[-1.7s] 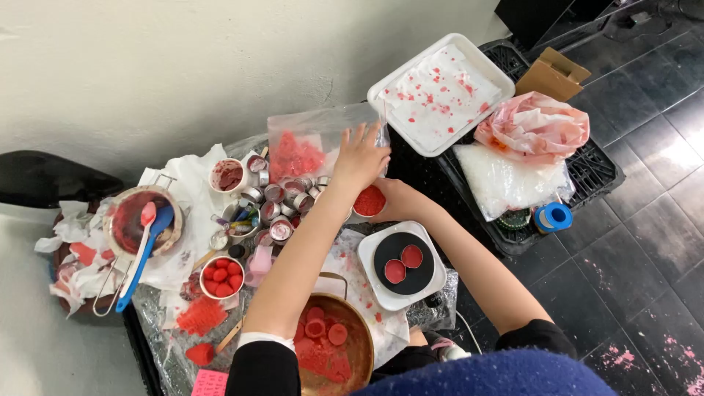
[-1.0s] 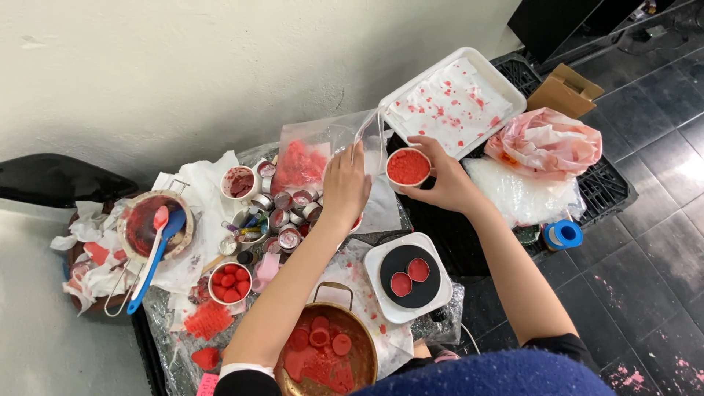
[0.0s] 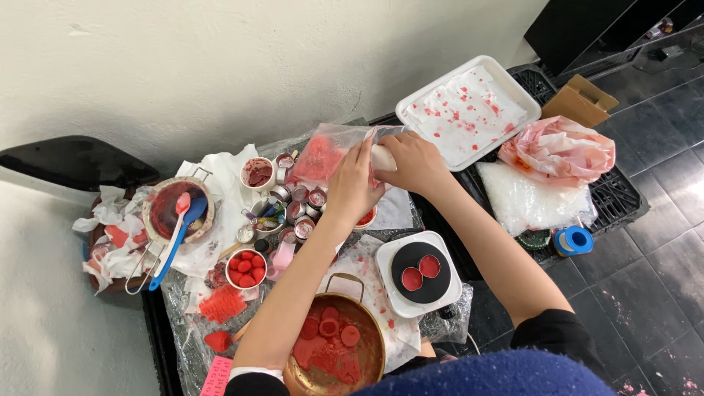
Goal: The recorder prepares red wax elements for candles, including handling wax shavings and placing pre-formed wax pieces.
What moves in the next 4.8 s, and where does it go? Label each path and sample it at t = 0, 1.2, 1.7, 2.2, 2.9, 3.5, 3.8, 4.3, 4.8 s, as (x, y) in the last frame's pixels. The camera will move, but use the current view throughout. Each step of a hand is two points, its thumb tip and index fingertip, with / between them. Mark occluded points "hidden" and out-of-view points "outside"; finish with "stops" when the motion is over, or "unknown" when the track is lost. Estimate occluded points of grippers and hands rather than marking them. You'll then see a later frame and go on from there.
white paper cup for red wax shavings: (382, 158) (379, 163) (374, 156) (375, 153) (401, 155) (388, 163) (397, 161) (403, 163) (393, 161)
left hand: (383, 185)/(370, 134) (359, 172)/(355, 119) (349, 166)/(358, 153) (360, 176)/(352, 140) (356, 178)/(352, 145) (356, 180)/(353, 148) (356, 180)/(355, 150) (362, 183)/(380, 156) (364, 176)/(382, 163)
right hand: (377, 175)/(383, 144) (382, 184)/(382, 145) (376, 174)/(379, 135) (373, 172)/(380, 136) (404, 176)/(400, 135) (386, 174)/(394, 140) (417, 147)/(399, 140) (424, 142)/(400, 140) (408, 145)/(393, 140)

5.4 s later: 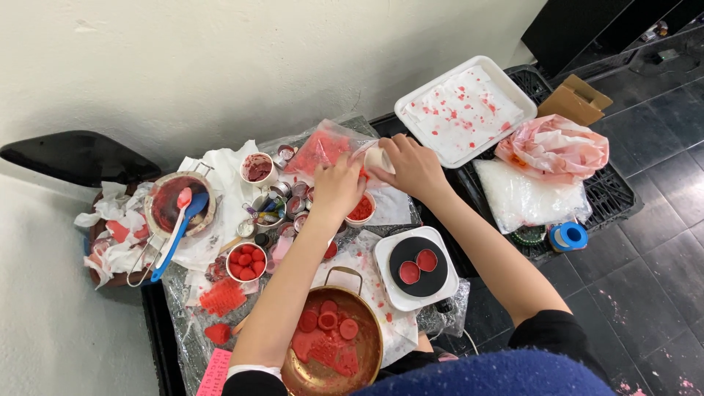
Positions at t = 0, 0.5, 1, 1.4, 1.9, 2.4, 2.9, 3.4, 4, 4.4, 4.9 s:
white paper cup for red wax shavings: (378, 162) (376, 160) (377, 164) (378, 162) (391, 154) (402, 155) (396, 152) (395, 155) (389, 157) (390, 148) (390, 163)
left hand: (362, 181)/(359, 160) (368, 182)/(358, 147) (372, 182)/(358, 149) (357, 179)/(351, 171) (359, 178)/(356, 161) (384, 181)/(381, 155) (400, 178)/(392, 146) (397, 180)/(386, 146) (361, 175)/(356, 159) (355, 164)/(356, 146) (369, 178)/(374, 157)
right hand: (370, 170)/(382, 145) (368, 170)/(376, 140) (379, 181)/(376, 143) (378, 176)/(384, 145) (407, 150)/(395, 137) (422, 146)/(400, 149) (411, 146)/(391, 134) (412, 147)/(392, 137) (394, 174)/(392, 139) (396, 162)/(400, 128) (401, 183)/(403, 150)

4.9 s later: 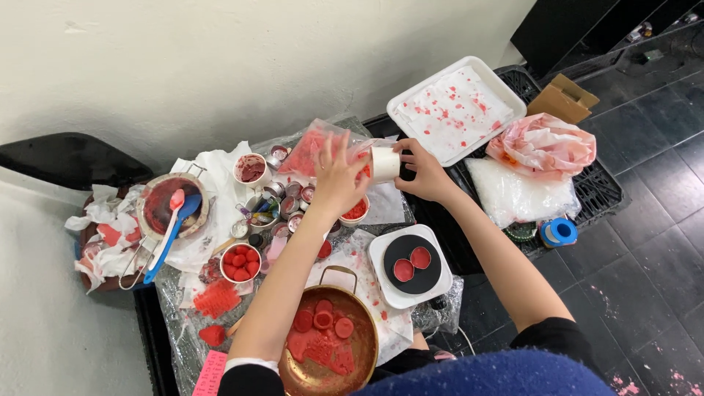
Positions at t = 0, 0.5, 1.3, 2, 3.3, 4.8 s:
white paper cup for red wax shavings: (384, 163) (386, 160) (383, 161) (385, 158) (419, 182) hidden
left hand: (363, 178)/(368, 156) (384, 199)/(381, 167) (388, 202)/(377, 154) (380, 198)/(374, 168) (358, 189)/(347, 151) (352, 189)/(347, 150)
right hand: (395, 182)/(397, 149) (394, 179)/(397, 150) (392, 181)/(394, 151) (397, 177)/(392, 146) (419, 206)/(415, 168) (372, 229)/(365, 194)

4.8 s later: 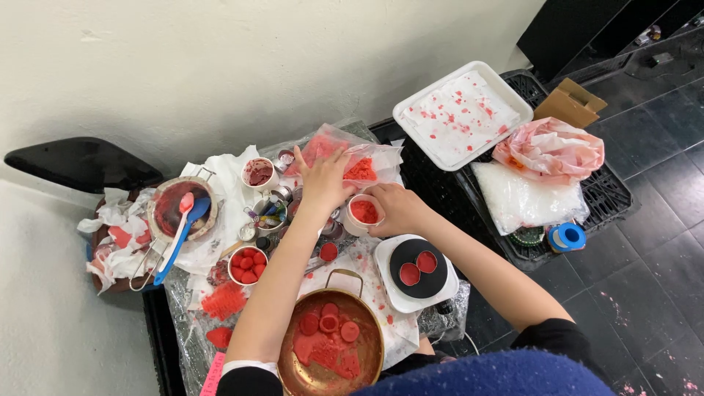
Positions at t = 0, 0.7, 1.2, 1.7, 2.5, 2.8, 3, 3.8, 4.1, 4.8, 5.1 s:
white paper cup for red wax shavings: (364, 215) (407, 172) (379, 154) (372, 147) (402, 169) (410, 175) (409, 176) (397, 176) stops
left hand: (352, 191)/(347, 153) (358, 188)/(350, 151) (366, 189)/(350, 142) (364, 189)/(349, 144) (364, 189)/(351, 147) (364, 189)/(353, 150) (366, 189)/(358, 152) (401, 221)/(400, 183) (403, 225)/(404, 181) (400, 221)/(397, 174) (388, 205)/(386, 169)
right hand: (372, 231)/(366, 196) (398, 181)/(404, 151) (379, 177)/(376, 139) (371, 174)/(369, 129) (399, 193)/(408, 150) (407, 196)/(416, 153) (408, 199)/(417, 155) (399, 198)/(395, 157) stops

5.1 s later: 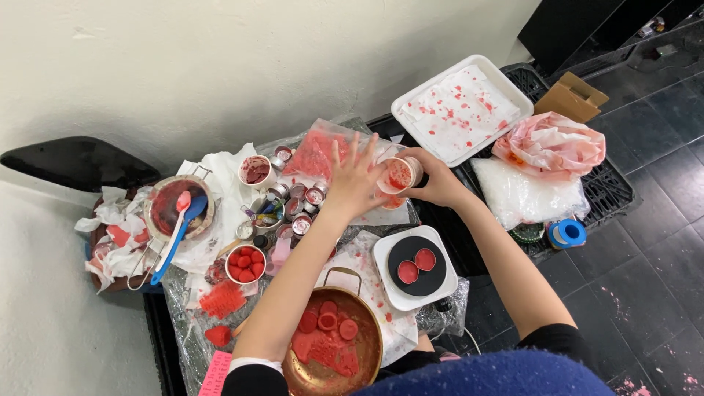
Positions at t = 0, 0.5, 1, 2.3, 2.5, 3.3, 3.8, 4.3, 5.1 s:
white paper cup for red wax shavings: (399, 174) (389, 148) (374, 145) (386, 157) (384, 158) (385, 150) (387, 150) (369, 209) (367, 216)
left hand: (387, 203)/(386, 167) (374, 188)/(361, 139) (360, 193)/(345, 137) (375, 195)/(377, 156) (385, 204)/(369, 150) (358, 186)/(348, 161) (358, 181)/(346, 166) (347, 187)/(343, 164) (385, 176)/(379, 173)
right hand: (400, 196)/(400, 156) (390, 171)/(394, 133) (389, 162)/(370, 141) (384, 181)/(388, 138) (379, 179)/(381, 140) (400, 158)/(377, 139) (391, 171)/(388, 139) (379, 227)/(371, 189) (385, 227)/(381, 196)

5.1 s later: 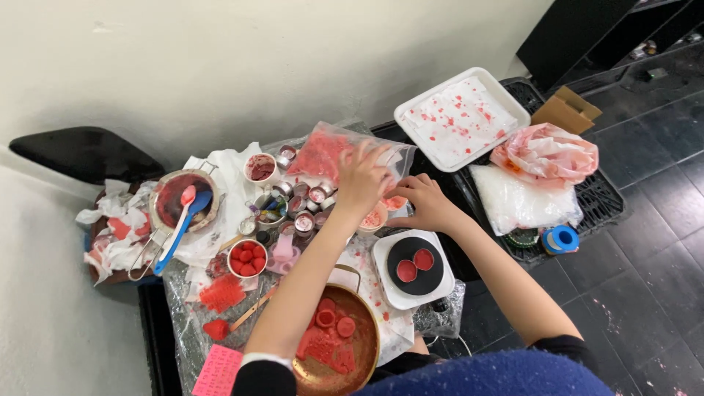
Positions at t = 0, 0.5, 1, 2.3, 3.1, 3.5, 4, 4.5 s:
left hand: (392, 178)/(386, 174) (372, 160)/(369, 157) (371, 164)/(367, 164) (373, 186)/(371, 176) (403, 227)/(398, 187) (323, 251)/(317, 234) (307, 343)/(295, 317) (310, 320)/(298, 300)
right hand: (391, 227)/(387, 197) (424, 207)/(423, 186) (408, 200)/(406, 185) (448, 195)/(439, 168) (434, 162)/(396, 162) (413, 214)/(418, 217) (344, 343)/(350, 335) (340, 336)/(336, 327)

